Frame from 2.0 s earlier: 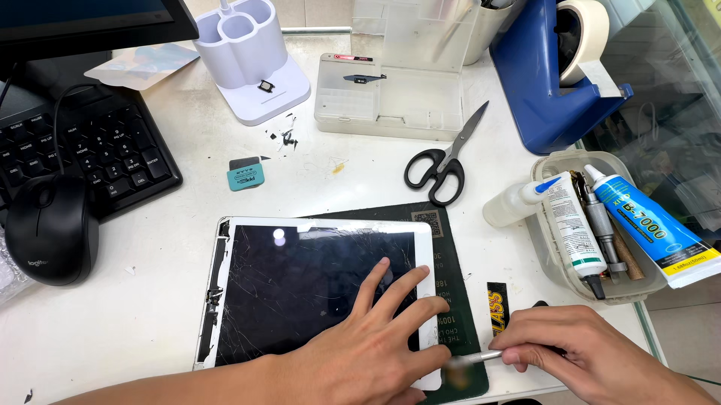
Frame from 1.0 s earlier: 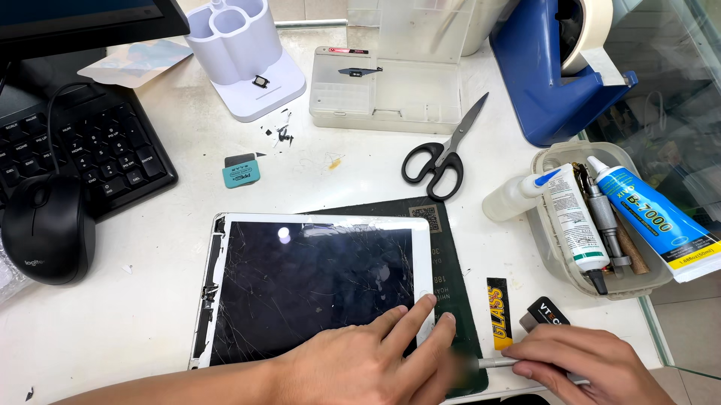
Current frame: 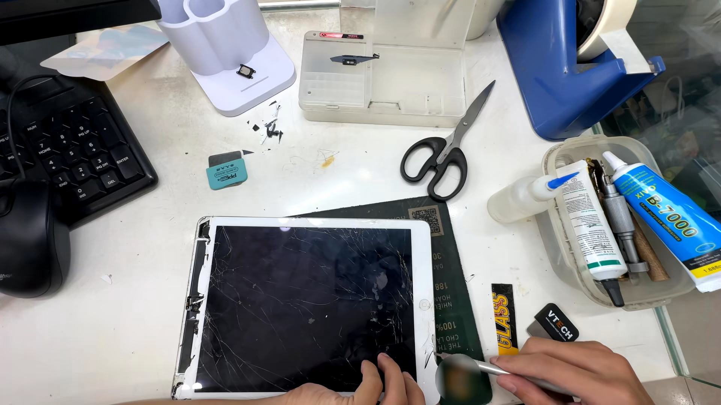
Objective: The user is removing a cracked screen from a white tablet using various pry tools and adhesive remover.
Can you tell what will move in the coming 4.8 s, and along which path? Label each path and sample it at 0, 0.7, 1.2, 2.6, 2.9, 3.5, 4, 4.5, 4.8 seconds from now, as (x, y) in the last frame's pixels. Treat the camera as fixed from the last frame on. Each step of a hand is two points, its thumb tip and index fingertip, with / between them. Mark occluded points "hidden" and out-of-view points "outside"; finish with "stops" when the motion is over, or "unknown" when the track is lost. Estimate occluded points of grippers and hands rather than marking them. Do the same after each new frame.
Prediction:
silver craft knife: (498, 370) (493, 374) (491, 385) (492, 381) (495, 368) (494, 372) (493, 364) (486, 378) (488, 373)
left hand: (404, 376)/(400, 371) (404, 378)/(401, 373) (407, 376)/(401, 372) (422, 392)/(423, 368) (419, 379)/(424, 366) (417, 381)/(430, 372) (403, 372)/(419, 360) (423, 376)/(430, 344) (418, 374)/(422, 345)
right hand: (496, 369)/(496, 357) (491, 377)/(489, 360) (495, 395)/(482, 364) (494, 388)/(480, 368) (500, 360)/(486, 374) (493, 364)/(487, 353) (497, 356)/(487, 368) (483, 382)/(476, 357) (489, 368)/(473, 354)

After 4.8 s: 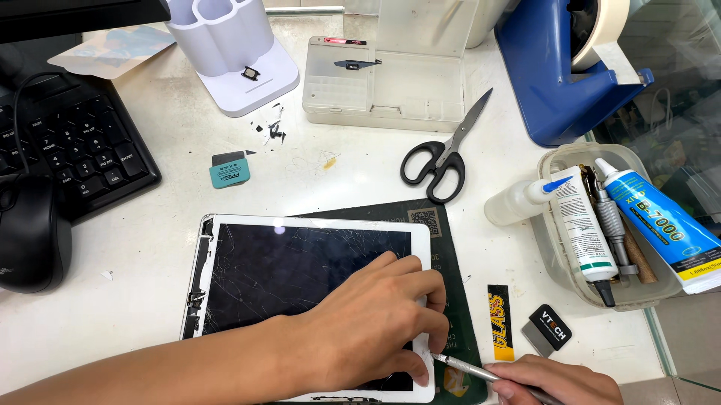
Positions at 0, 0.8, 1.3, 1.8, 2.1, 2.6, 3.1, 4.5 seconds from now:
white tablet with cracked screen: (310, 304) (308, 308) (308, 307) (309, 306) (310, 310) (311, 311) (303, 331) (315, 308)
silver craft knife: (491, 377) (495, 377) (496, 375) (498, 378) (503, 380) (508, 379) (504, 358) (497, 385)
left hand: (426, 377)/(429, 349) (422, 385)/(422, 347) (415, 376)/(420, 352) (431, 350)/(415, 351) (427, 352)/(428, 361) (436, 359)/(436, 363) (405, 261)/(392, 252) outside/(418, 277)
right hand: (492, 372)/(477, 358) (491, 376)/(482, 362) (493, 377)/(483, 362) (491, 373)/(487, 362) (495, 376)/(490, 366) (501, 375)/(495, 362) (511, 365)/(500, 340) outside/(485, 370)

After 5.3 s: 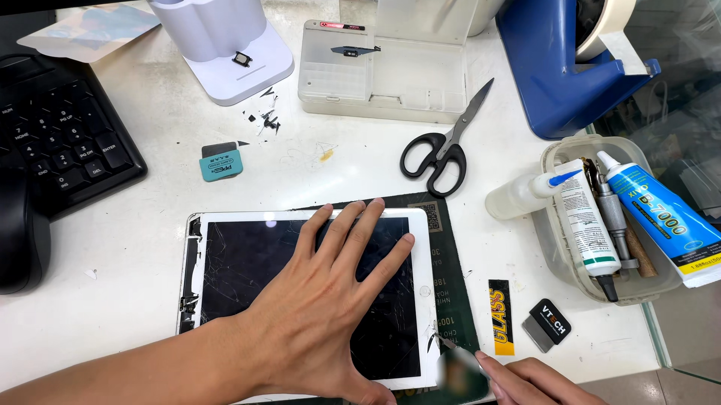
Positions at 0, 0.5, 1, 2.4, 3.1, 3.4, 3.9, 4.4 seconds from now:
white tablet with cracked screen: (309, 299) (306, 298) (303, 298) (297, 304) stops
right hand: (498, 395)/(468, 352) (498, 390)/(465, 346) (481, 381)/(465, 354) (492, 377)/(473, 351) (488, 380)/(470, 347) (487, 367)/(472, 345) (480, 370)/(467, 346) (481, 372)/(471, 345)

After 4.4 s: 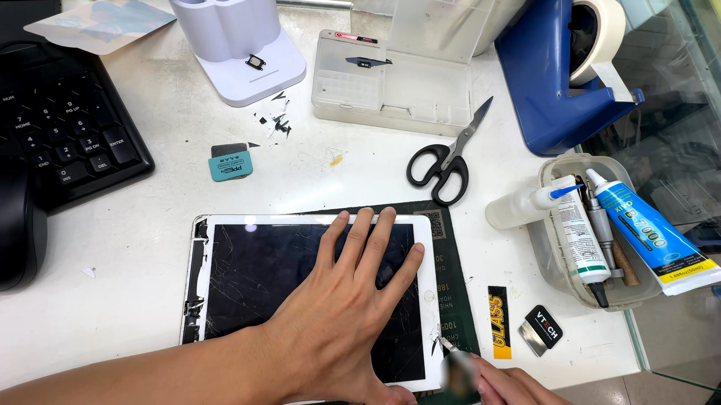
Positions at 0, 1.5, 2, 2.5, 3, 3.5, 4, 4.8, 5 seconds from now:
left hand: outside/(417, 245) (405, 345)/(411, 244) (401, 324)/(412, 243) (397, 386)/(413, 244) (410, 398)/(413, 245) outside/(410, 245) stops
right hand: (476, 376)/(468, 349) (484, 363)/(469, 347) (484, 378)/(473, 346) (480, 364)/(469, 354) (479, 372)/(461, 356) (484, 367)/(470, 348) (486, 364)/(472, 345) (478, 368)/(465, 351) (482, 369)/(466, 348)

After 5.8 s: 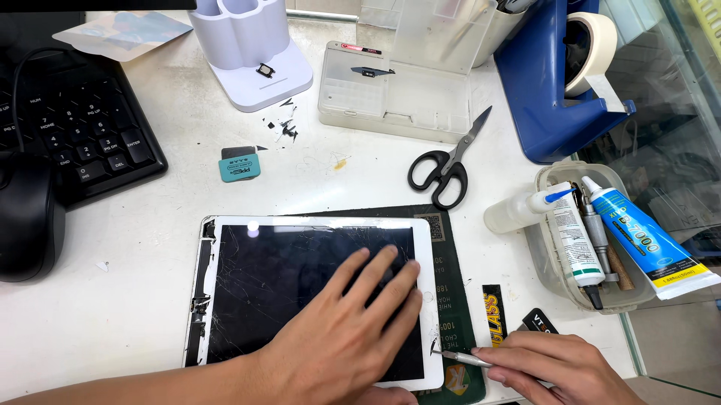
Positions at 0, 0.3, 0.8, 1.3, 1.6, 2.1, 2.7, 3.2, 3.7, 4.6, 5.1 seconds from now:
white tablet with cracked screen: (317, 304) (317, 301) (339, 306) (327, 306) (326, 301) (327, 298) (330, 297) (334, 309) (327, 307) (324, 297) (320, 300)
silver craft knife: (492, 366) (543, 342) (560, 313) (555, 297) (518, 302) stops
left hand: (421, 395)/(415, 290) (414, 362)/(391, 339) (397, 388)/(402, 338) (292, 372)/(328, 303) (288, 363)/(321, 327) (286, 364)/(320, 334) (285, 366)/(319, 333) (274, 253)/(262, 212) (210, 310)/(216, 273) (194, 283)/(216, 266) (195, 277)/(215, 268)
right hand: (490, 374)/(474, 348) (532, 332)/(524, 319) (559, 314)/(558, 301) (551, 310)/(555, 295) (561, 339)/(564, 320) (526, 333)/(522, 309) (489, 346)/(488, 321) (441, 396)/(424, 380) (443, 336)/(438, 305) (415, 337)/(415, 307) (418, 331)/(414, 308)

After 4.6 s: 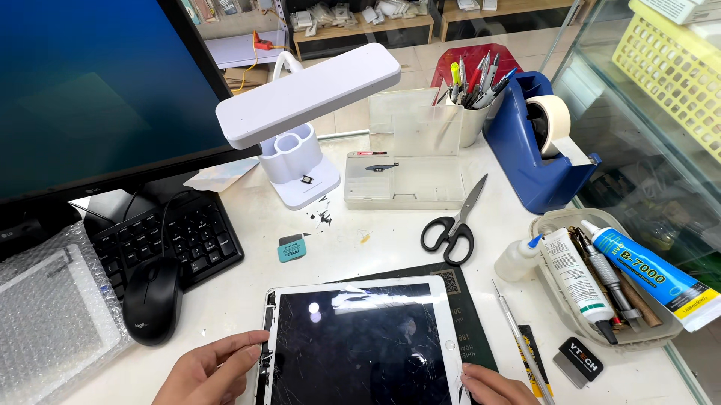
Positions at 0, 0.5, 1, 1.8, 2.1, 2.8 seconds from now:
white tablet with cracked screen: (362, 360) (355, 360) (355, 361) (353, 359) (356, 355) (345, 350)
silver craft knife: (522, 343) (522, 343) (522, 343) (522, 343) (522, 343) (523, 322)
left hand: (257, 347)/(274, 334) (258, 339)/(271, 333) (257, 338)/(269, 329) (419, 396)/(420, 383) (416, 404)/(416, 387) (417, 393)/(404, 375)
right hand: outside/(454, 370) (458, 394)/(447, 368) (452, 401)/(441, 367) (451, 394)/(452, 382) (556, 376)/(545, 349) (535, 350)/(537, 327)

